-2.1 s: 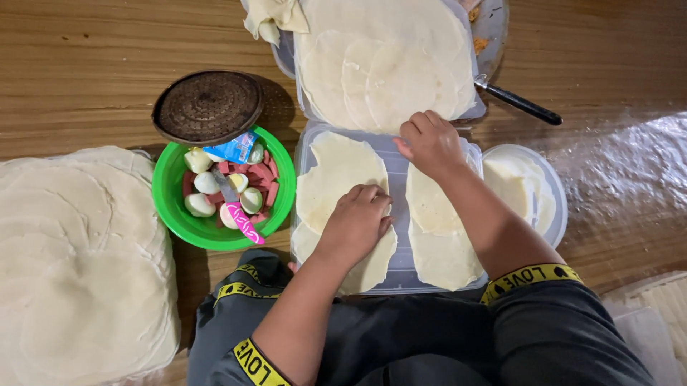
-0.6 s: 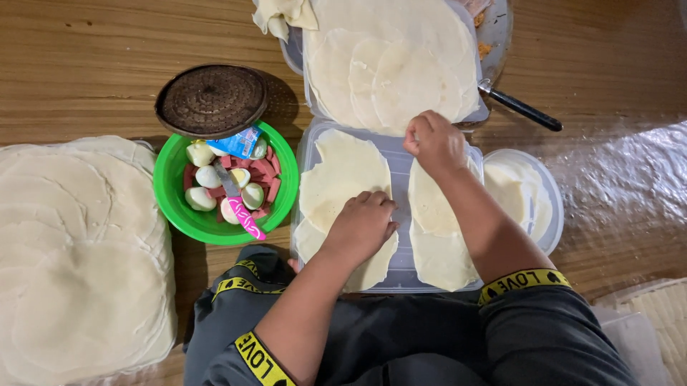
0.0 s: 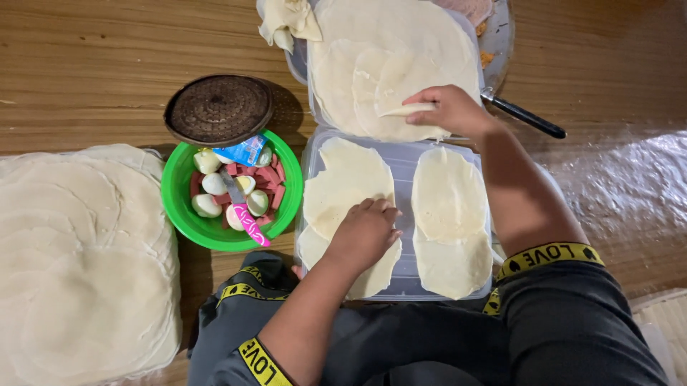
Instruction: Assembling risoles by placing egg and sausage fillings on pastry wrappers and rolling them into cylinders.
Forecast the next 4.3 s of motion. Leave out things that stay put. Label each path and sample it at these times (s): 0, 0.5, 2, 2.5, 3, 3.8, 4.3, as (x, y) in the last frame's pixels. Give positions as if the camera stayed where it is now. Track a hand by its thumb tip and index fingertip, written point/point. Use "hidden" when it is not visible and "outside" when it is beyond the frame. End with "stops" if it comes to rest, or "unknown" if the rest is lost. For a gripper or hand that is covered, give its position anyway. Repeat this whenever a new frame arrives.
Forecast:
thin round pastry wrapper: (421, 84) (459, 74) (456, 226) (404, 230) (409, 246) stops
thin round pastry wrapper: hidden (397, 92) (397, 92) (397, 92) (397, 92) (396, 83) (391, 74)
left hand: (396, 233)/(396, 215) (395, 232)/(395, 212) (463, 247)/(452, 247) (407, 282)/(397, 278) (406, 266)/(398, 246) (400, 258)/(392, 241) (398, 260)/(392, 241)
right hand: (417, 113)/(413, 108) (504, 43)/(490, 46) (496, 236)/(490, 228) (460, 277)/(448, 268) (383, 142)/(393, 137) (385, 119)/(386, 117) (393, 93)/(396, 89)

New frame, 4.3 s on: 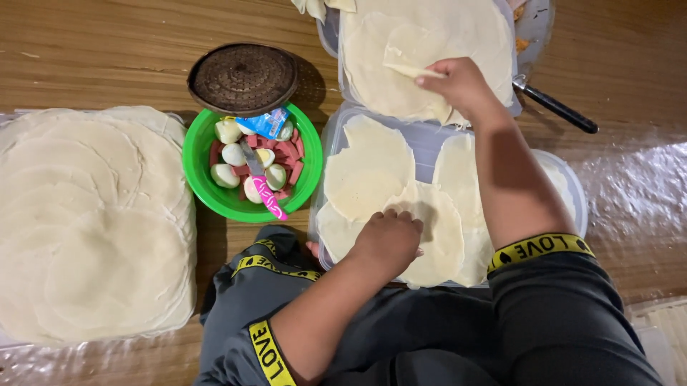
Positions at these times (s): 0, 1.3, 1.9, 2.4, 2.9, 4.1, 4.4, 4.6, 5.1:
pink-handled knife: (261, 181) (261, 181) (261, 181) (261, 181) (261, 181) (481, 200) (471, 219) (420, 231) (407, 215)
thin round pastry wrapper: (420, 60) (465, 197) (447, 172) (433, 175) (427, 170) stops
boiled egg half: (264, 158) (264, 158) (264, 158) (264, 158) hidden (276, 151) (336, 158) (396, 204) (392, 198)
left hand: (416, 249)/(410, 230) (430, 199)/(436, 219) (434, 186)/(425, 177) (423, 206)/(401, 201) (300, 141)/(303, 128) (267, 152)/(267, 141) (336, 166)/(320, 150) (392, 218)/(385, 186) (390, 215)/(388, 187)
right hand: (423, 79)/(425, 76) (535, 199)/(530, 197) (506, 179)/(499, 181) (491, 186)/(481, 184) (424, 175)/(421, 161) (476, 217)/(468, 194) (476, 235)/(464, 206) (436, 246)/(434, 213) (414, 235)/(413, 206)

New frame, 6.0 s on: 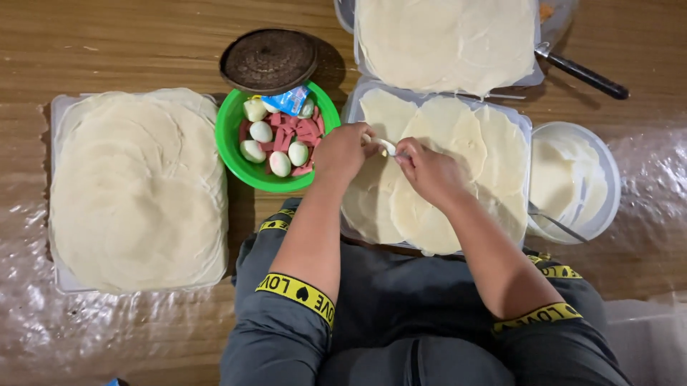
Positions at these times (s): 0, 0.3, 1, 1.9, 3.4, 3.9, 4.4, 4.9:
pink-handled knife: (399, 157) (398, 159) (421, 156) (403, 215) (452, 216) (459, 203) (461, 198) (458, 174)
boiled egg half: (368, 139) (375, 133) (409, 141) (372, 178) (452, 200) (489, 184) (493, 181) (464, 157)
left hand: (378, 148)/(372, 138) (381, 139)/(371, 132) (402, 147)/(405, 122) (376, 179)/(371, 173) (441, 208)/(433, 201) (457, 188)/(459, 168) (462, 184)/(464, 163) (448, 169)/(444, 153)
right hand: (401, 161)/(403, 152) (407, 166)/(403, 155) (426, 164)/(424, 134) (413, 221)/(403, 208) (468, 223)/(464, 213) (481, 214)/(476, 190) (478, 205)/(476, 179) (478, 181)/(474, 169)

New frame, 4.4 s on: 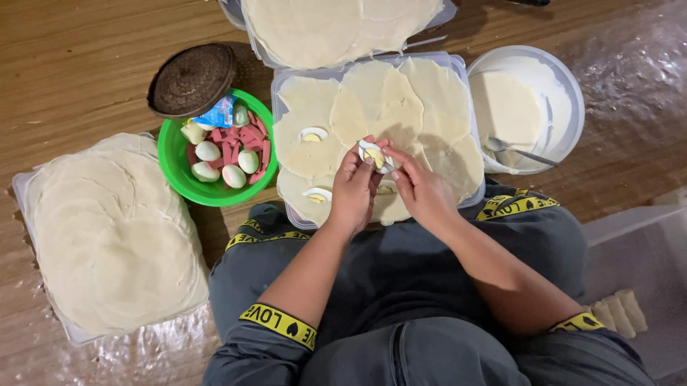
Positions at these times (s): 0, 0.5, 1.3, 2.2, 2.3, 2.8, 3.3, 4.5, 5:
pink-handled knife: (393, 169) (393, 142) (389, 135) (461, 126) (457, 134) (456, 132) (488, 134) (456, 155) (199, 130)
boiled egg half: (372, 154) (362, 135) (369, 117) (380, 127) (410, 123) (418, 119) (421, 115) hidden hidden
boiled egg slice: hidden (379, 136) hidden hidden hidden (356, 129) (356, 129) (356, 129) hidden
boiled egg slice: hidden hidden hidden (434, 122) (436, 130) (425, 126) (420, 108) stops
left hand: (373, 160)/(372, 136) (372, 144)/(364, 128) (369, 121)/(368, 100) (398, 126)/(396, 120) (423, 132)/(414, 120) (429, 130)/(420, 128) (431, 126)/(425, 115) (82, 179)/(65, 180) (24, 180)/(13, 180)
right hand: (398, 174)/(386, 149) (402, 147)/(399, 135) (397, 146)/(383, 120) (462, 135)/(461, 117) (461, 141)/(463, 128) (462, 136)/(456, 126) (502, 143)/(494, 131) (454, 167)/(449, 165) (218, 133)/(195, 121)

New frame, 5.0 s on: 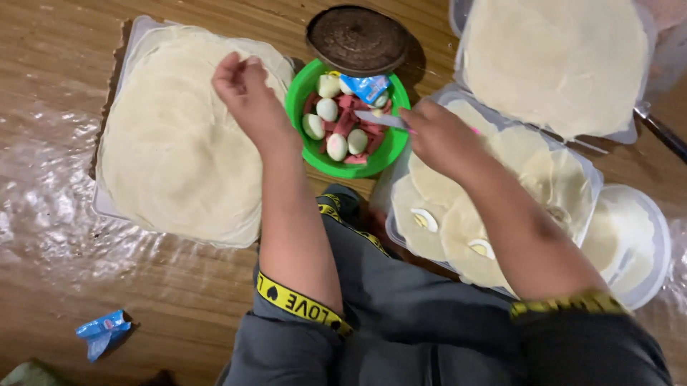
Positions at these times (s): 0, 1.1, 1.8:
left hand: (252, 64)/(239, 54) (236, 46)/(233, 35) (239, 45)/(240, 34)
right hand: (418, 138)/(406, 113) (349, 104)/(348, 86) (350, 107)/(342, 90)

